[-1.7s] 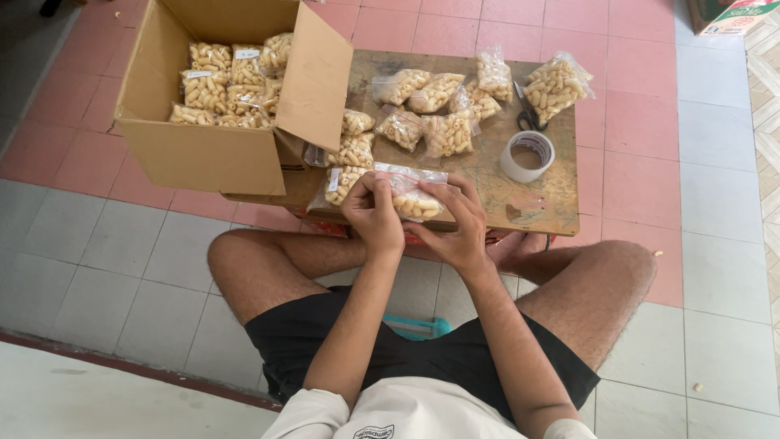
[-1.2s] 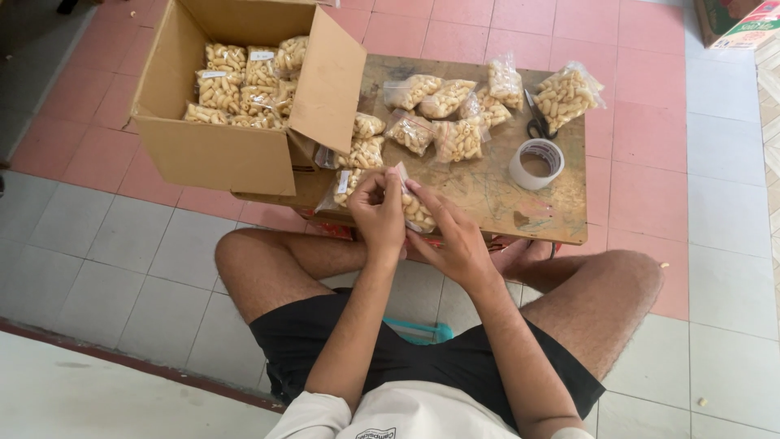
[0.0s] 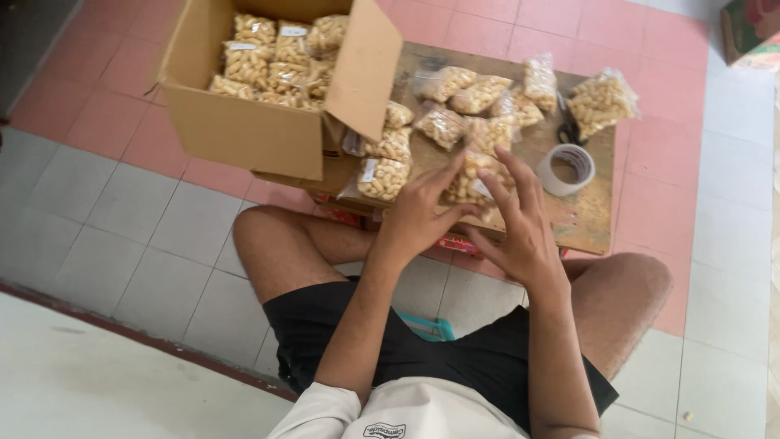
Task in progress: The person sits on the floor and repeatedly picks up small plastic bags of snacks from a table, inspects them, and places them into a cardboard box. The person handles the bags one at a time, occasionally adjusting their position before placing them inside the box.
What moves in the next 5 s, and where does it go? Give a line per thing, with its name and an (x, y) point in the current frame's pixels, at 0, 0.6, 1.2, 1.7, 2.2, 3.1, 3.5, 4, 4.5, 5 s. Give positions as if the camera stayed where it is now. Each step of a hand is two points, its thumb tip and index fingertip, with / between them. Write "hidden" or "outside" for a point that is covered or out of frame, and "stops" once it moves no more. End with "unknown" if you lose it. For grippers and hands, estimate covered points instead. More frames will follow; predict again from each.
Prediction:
clear snack bag with white label: (477, 180) (338, 24) (282, 38) (289, 34) stops
clear zip bag of snacks: (440, 126) (440, 126) (440, 126) (440, 126) (440, 126) (456, 186) (451, 179) (454, 173) (457, 183) (460, 184)
left hand: (480, 214)/(467, 153) (255, 167)/(262, 162) (208, 181)/(220, 178) (230, 169)/(240, 168) (284, 163)/(294, 163) (437, 209)/(439, 175) (439, 189)/(434, 182) (437, 179)/(435, 182) (437, 186)/(437, 186) (434, 186)/(436, 186)
right hand: (466, 221)/(479, 170) (330, 63)/outside (284, 67)/(261, 5) unknown

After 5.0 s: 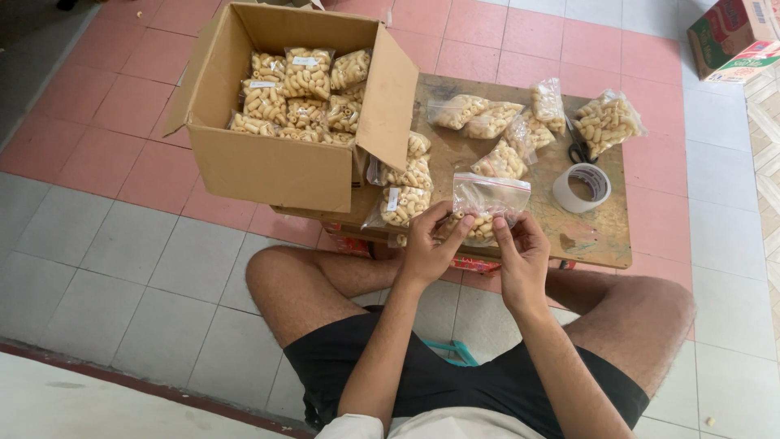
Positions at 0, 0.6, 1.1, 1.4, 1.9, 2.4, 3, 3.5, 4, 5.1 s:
clear zip bag of snacks: (487, 210) (485, 214) (453, 233) (449, 234) (449, 234) (445, 241) (447, 239) (479, 208) (475, 206) (469, 209)
left hand: (471, 215)/(472, 215) (472, 216)/(470, 215) (427, 215)/(439, 238) (416, 212)/(431, 234) (416, 207)/(431, 226) (414, 214)/(399, 215) (424, 212)/(413, 220) (465, 236)/(447, 180) (460, 228)/(445, 184) (451, 230)/(442, 191)
right hand: (496, 216)/(494, 218) (497, 214)/(494, 223) (484, 222)/(470, 221) (449, 254)/(450, 219) (438, 259)/(451, 219) (436, 257)/(446, 229) (441, 257)/(452, 227) (479, 226)/(502, 187) (464, 235)/(497, 183) (464, 239)/(486, 187)

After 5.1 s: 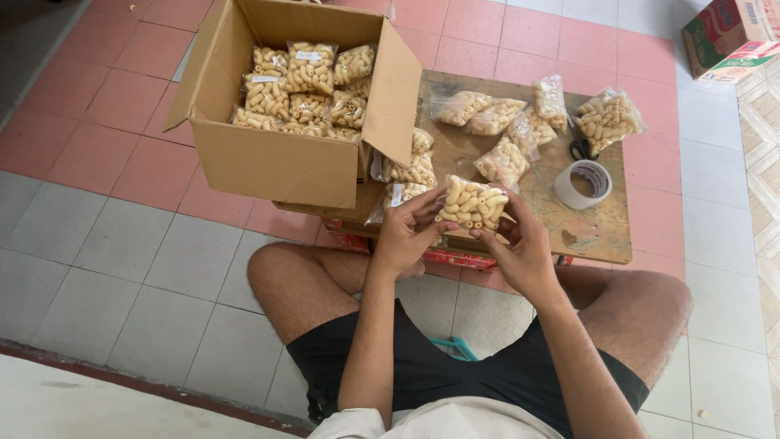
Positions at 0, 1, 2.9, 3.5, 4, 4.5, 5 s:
clear zip bag of snacks: (473, 205) (473, 202) (266, 55) (272, 46) (270, 55) stops
clear snack bag with white label: (502, 162) (502, 162) (502, 162) (502, 162) (502, 162) (507, 175) (520, 199)
left hand: (457, 226)/(448, 187) (465, 222)/(448, 187) (272, 59)/(279, 58) (281, 56)/(288, 45) (364, 99)/(354, 62) (368, 115)/(359, 100) (367, 114)/(357, 104)
right hand: (471, 235)/(493, 182) (475, 224)/(501, 181) (510, 195)/(506, 187) (512, 194)/(504, 191) (500, 205)/(502, 177) (507, 207)/(510, 188) (540, 203)/(545, 190)

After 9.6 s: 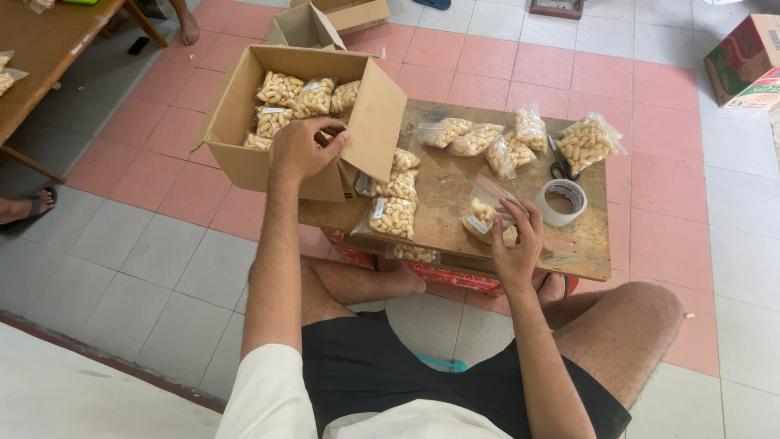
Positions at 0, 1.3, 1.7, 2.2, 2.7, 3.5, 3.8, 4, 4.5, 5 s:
clear snack bag with white label: (491, 212) (492, 212) (492, 210) (491, 211) (491, 210) (492, 209) (486, 213) (471, 210) (453, 214) (438, 226)
left hand: (344, 138)/(341, 130) (344, 137)/(340, 130) (343, 137)/(340, 130) (344, 138)/(340, 130) (344, 138)/(340, 130) (342, 134)/(340, 123) (399, 194)/(398, 177) (457, 224)/(452, 206) (433, 211)/(431, 215) (412, 212)/(414, 228)
right hand: (499, 216)/(503, 197) (496, 214)/(499, 195) (490, 216)/(493, 196) (489, 216)/(493, 196) (488, 217)/(493, 196) (486, 218)/(491, 196) (470, 227)/(487, 198) (457, 232)/(478, 194) (430, 251)/(458, 197) (420, 252)/(440, 212)

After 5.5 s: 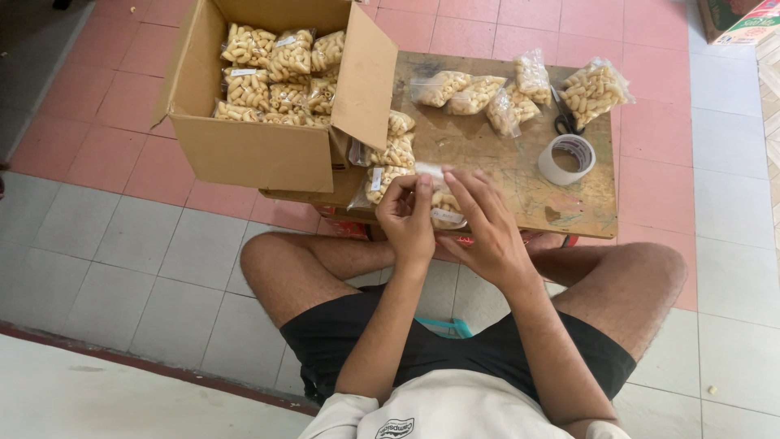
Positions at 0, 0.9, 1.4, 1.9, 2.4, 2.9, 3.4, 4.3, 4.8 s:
clear snack bag with white label: (444, 201) (459, 197) (469, 195) (466, 194) (462, 192) (439, 177) (396, 168) (281, 60) (284, 75)
left hand: (427, 175)/(430, 189) (454, 200)/(436, 173) (471, 221)/(448, 176) (466, 218)/(447, 185) (464, 218)/(447, 188) (438, 198)/(415, 172) (402, 197)/(381, 172) (280, 124)/(256, 103) (276, 124)/(260, 114)
right hand: (437, 231)/(448, 175) (440, 225)/(475, 179) (451, 215)/(484, 175) (452, 214)/(481, 173) (457, 211)/(480, 168) (446, 204)/(482, 152) (396, 203)/(394, 150) (274, 82)/(275, 40) (268, 111)/(250, 56)

